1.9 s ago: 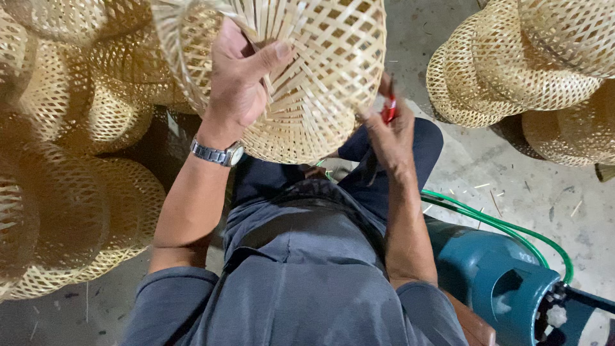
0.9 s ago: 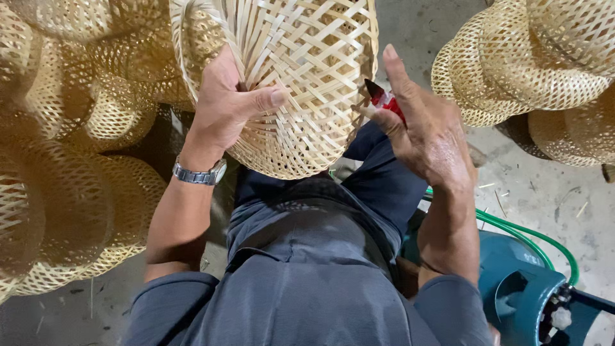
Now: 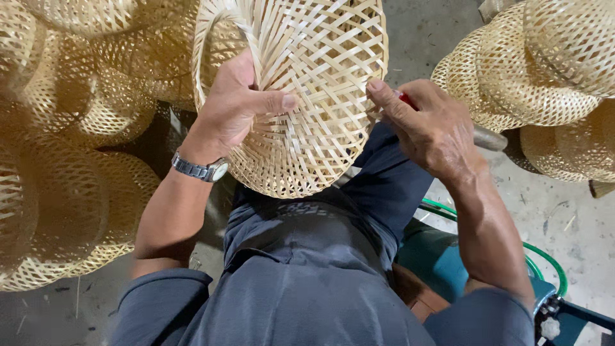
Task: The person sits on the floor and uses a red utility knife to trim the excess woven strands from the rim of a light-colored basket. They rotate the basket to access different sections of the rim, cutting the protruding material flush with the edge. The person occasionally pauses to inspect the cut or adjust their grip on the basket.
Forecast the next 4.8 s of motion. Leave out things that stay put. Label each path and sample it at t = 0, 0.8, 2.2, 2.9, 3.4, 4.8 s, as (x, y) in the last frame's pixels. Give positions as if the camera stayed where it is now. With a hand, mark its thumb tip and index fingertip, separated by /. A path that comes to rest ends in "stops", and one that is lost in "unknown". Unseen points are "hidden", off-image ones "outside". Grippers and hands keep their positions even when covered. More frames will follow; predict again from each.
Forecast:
light woven bamboo basket: (293, 82) (279, 79) (240, 48) (249, 52) (242, 38) (234, 42)
red utility knife: (408, 101) (416, 90) (367, 99) hidden hidden (402, 175)
left hand: (295, 102)/(294, 42) (302, 99)/(297, 33) (306, 80)/(274, 71) (316, 100)/(291, 70) (324, 82)/(291, 57) (316, 76)/(286, 51)
right hand: (389, 116)/(369, 88) (417, 99)/(376, 78) (361, 112)/(371, 70) (361, 98)/(366, 56) (350, 114)/(350, 82) (345, 119)/(334, 73)

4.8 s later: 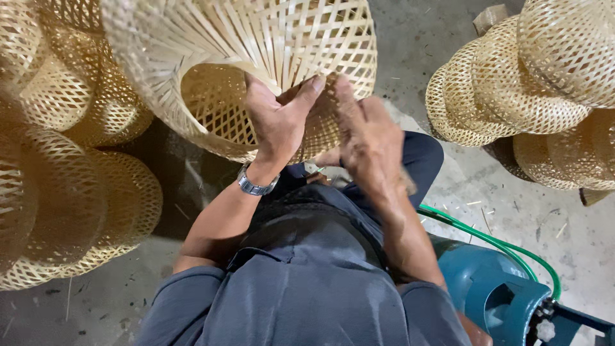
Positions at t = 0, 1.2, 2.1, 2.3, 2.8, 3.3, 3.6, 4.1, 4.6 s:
light woven bamboo basket: (242, 46) (307, 44) (291, 55) (298, 47) (300, 41) (295, 46) (298, 52) (302, 62) (301, 62)
red utility knife: (404, 178) (411, 118) (343, 158) (327, 170) (326, 168) (359, 121) (358, 115) (390, 125) (363, 116)
left hand: (321, 81)/(292, 56) (290, 78)/(283, 36) (203, 4)/(237, 3) outside outside (217, 14)/outside (216, 18)/outside (229, 12)/(261, 6) (225, 14)/(256, 15)
right hand: (348, 123)/(339, 78) (384, 120)/(406, 69) (302, 157)/(350, 108) (298, 159)/(330, 119) (301, 153)/(328, 122) (353, 126)/(366, 86) (338, 121)/(361, 58) (348, 117)/(340, 82) (352, 120)/(369, 81)

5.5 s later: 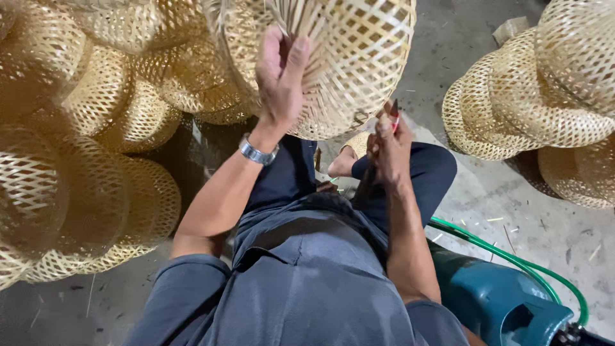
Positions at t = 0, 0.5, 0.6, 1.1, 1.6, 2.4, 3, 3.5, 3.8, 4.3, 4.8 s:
light woven bamboo basket: (317, 38) (304, 50) (304, 51) (297, 49) (280, 49) (262, 65) (269, 66) (268, 65) (277, 54) (319, 51) (327, 46)
red utility knife: (392, 125) (384, 132) (384, 134) (381, 151) (383, 122) (347, 110) (403, 151) (409, 138) (412, 131) (407, 146) (412, 140)
left hand: (301, 42)/(300, 49) (321, 89)/(314, 93) (302, 85)/(307, 69) (286, 30)/(291, 17) (296, 42)/(301, 33) (320, 59)/(320, 50) (314, 68)/(320, 65) (302, 54)/(311, 57) (322, 59)/(325, 84) (321, 17)/(325, 21) (321, 13)/(323, 15)
right hand: (382, 116)/(377, 113) (367, 129)/(369, 108) (367, 131)/(370, 109) (390, 128)/(378, 117) (347, 113)/(367, 85) (349, 122)/(352, 68) (349, 101)/(339, 78) (408, 102)/(418, 75) (428, 99)/(412, 92) (422, 117)/(408, 112) (429, 110)/(413, 105)

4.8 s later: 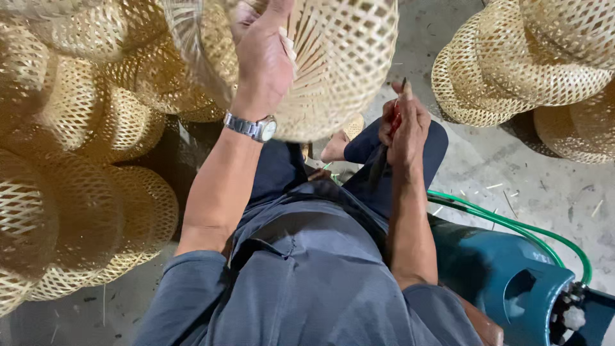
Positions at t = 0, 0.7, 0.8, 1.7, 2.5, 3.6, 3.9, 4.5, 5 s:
light woven bamboo basket: (293, 34) (283, 40) (279, 39) (255, 46) (267, 46) (262, 36) (245, 39) (239, 43) (242, 44)
red utility knife: (396, 121) (399, 124) (418, 93) (392, 96) (389, 114) (381, 97) (379, 92) (384, 94) (389, 96)
left hand: outside/(284, 1) (299, 23)/(297, 30) (300, 28)/(298, 30) (312, 86)/(313, 51) (258, 27)/(261, 11) (274, 44)/(273, 36) (279, 60)/(280, 69) (287, 67)/(275, 105) (281, 61)/(274, 95)
right hand: (410, 89)/(394, 85) (418, 85)/(401, 75) (404, 81)/(404, 71) (362, 92)/(387, 51) (349, 124)/(380, 67) (401, 86)/(412, 53) (367, 87)/(393, 52) (359, 86)/(366, 53) (376, 90)/(393, 55)

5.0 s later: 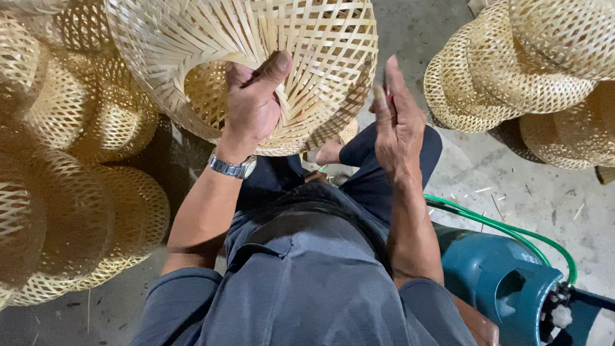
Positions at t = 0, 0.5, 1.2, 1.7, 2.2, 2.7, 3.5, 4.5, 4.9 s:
light woven bamboo basket: (245, 43) (250, 44) (258, 46) (265, 49) (268, 57) (271, 66) (260, 62) (271, 66) (263, 62)
red utility knife: (388, 98) (392, 127) (396, 160) (389, 137) (380, 104) (378, 114) (376, 127) (380, 105) (370, 114)
left hand: (283, 61)/(275, 94) (285, 71)/(281, 92) (242, 59)/(248, 59) (237, 60)/(247, 34) (227, 52)/(240, 55) (225, 47)/(237, 41) (221, 41)/(231, 36) (279, 55)/(286, 41) (291, 59)/(290, 37)
right hand: (375, 92)/(393, 57) (360, 92)/(370, 59) (397, 96)/(418, 68) (365, 109)/(385, 59) (359, 116)/(392, 55) (362, 105)/(355, 81) (381, 88)/(363, 80) (352, 89)/(377, 59) (358, 100)/(372, 74)

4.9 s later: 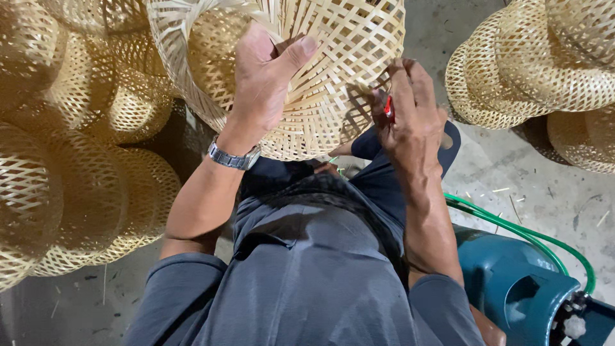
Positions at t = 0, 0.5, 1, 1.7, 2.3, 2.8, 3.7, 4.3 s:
light woven bamboo basket: (281, 50) (277, 45) (307, 20) (311, 35) (317, 30) (307, 29) (259, 3) (382, 22)
red utility knife: (389, 109) (385, 113) (400, 127) (389, 127) (424, 105) (391, 110) (354, 119) (356, 178)
left hand: (310, 48)/(311, 24) (320, 47)/(314, 44) outside outside/(292, 1) (314, 1)/(316, 8) (326, 18)/outside (328, 57)/(311, 9) (285, 68)/(306, 61)
right hand: (377, 94)/(394, 66) (372, 87)/(391, 62) (413, 100)/(391, 101) (382, 115)/(378, 120) (400, 90)/(412, 75) (375, 98)/(389, 76) (344, 115)/(351, 98) (382, 98)/(356, 102)

